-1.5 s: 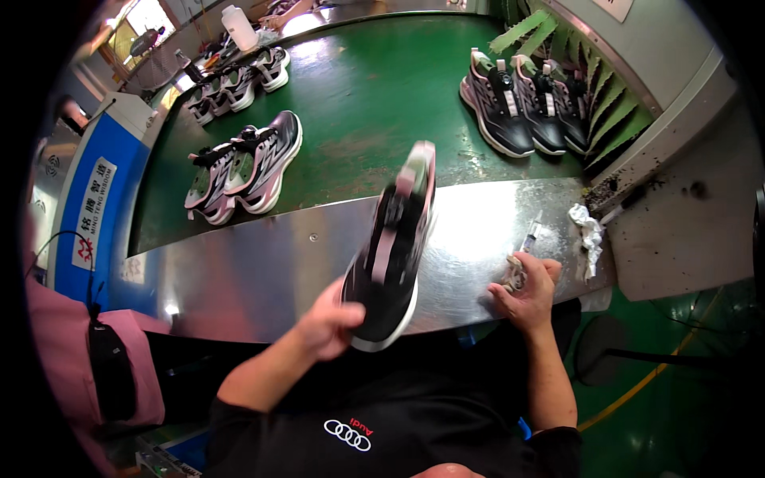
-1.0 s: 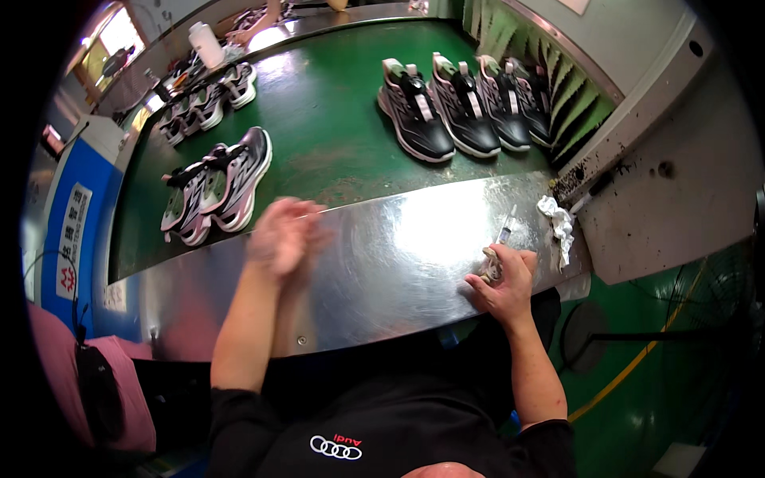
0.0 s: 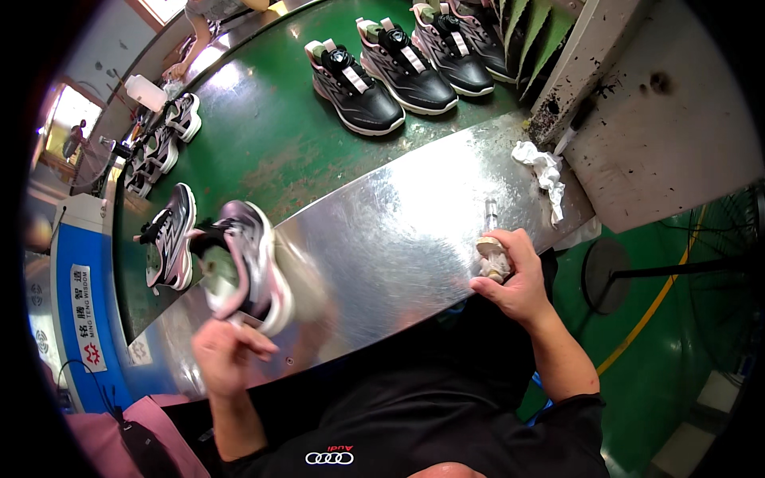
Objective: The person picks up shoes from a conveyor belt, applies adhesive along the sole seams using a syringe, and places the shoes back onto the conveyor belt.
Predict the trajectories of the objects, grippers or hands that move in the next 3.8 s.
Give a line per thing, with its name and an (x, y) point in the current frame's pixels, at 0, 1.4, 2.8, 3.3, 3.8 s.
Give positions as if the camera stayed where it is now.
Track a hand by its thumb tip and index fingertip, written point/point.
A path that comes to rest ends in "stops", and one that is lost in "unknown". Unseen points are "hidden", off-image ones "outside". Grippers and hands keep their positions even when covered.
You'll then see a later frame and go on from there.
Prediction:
black and pink sneaker: (243, 265) (324, 296) (318, 302) (290, 293) (295, 291)
glue syringe with wrapped plunger: (491, 231) (396, 290) (339, 299) (361, 288) (379, 306)
left hand: (221, 325)/(251, 340) (275, 303)/(263, 236) (272, 309)/(259, 244) (225, 281)/(284, 238) (219, 263)/(257, 223)
right hand: (468, 284)/(487, 239) (570, 356)/(420, 303) (474, 387)/(353, 308) (461, 354)/(378, 296) (455, 365)/(389, 313)

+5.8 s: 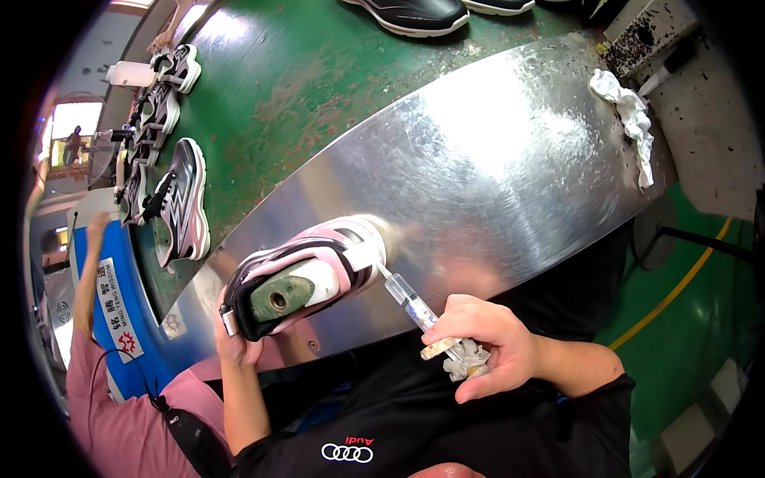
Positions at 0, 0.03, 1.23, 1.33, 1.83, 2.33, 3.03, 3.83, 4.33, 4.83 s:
black and pink sneaker: (305, 275) (304, 275) (351, 287) (354, 282) (378, 268) (399, 249) (403, 229) (402, 214) (363, 265) (352, 33)
glue syringe with wrapped plunger: (422, 314) (421, 314) (411, 354) (414, 367) (482, 434) (533, 433) (517, 400) (509, 391) (569, 300) (539, 264)
left hand: (223, 300)/(235, 279) (225, 305)/(237, 284) (334, 396)/(351, 334) (340, 397)/(362, 333) (388, 382)/(421, 341) (441, 346)/(459, 276) (440, 324)/(467, 286) (429, 323)/(477, 276) (346, 393)/(375, 334) (334, 126)/(349, 109)
right hand: (453, 404)/(426, 340) (451, 404)/(425, 341) (439, 445)/(412, 380) (442, 455)/(414, 391) outside/(474, 469) outside/(514, 473) (484, 447)/(488, 434) (482, 422)/(480, 418) (514, 372)/(548, 332) (510, 347)/(528, 282)

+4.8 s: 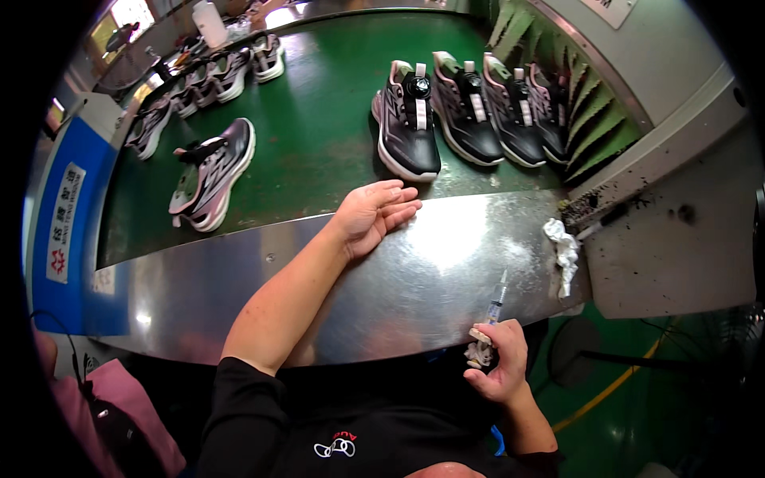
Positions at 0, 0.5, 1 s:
glue syringe with wrapped plunger: (491, 319) (527, 301) (537, 294)
left hand: (398, 194)/(405, 188) (172, 214)/(189, 221) (175, 208)/(183, 212)
right hand: (461, 371)/(482, 329) (519, 325)/(522, 316) (542, 318)/(543, 319)

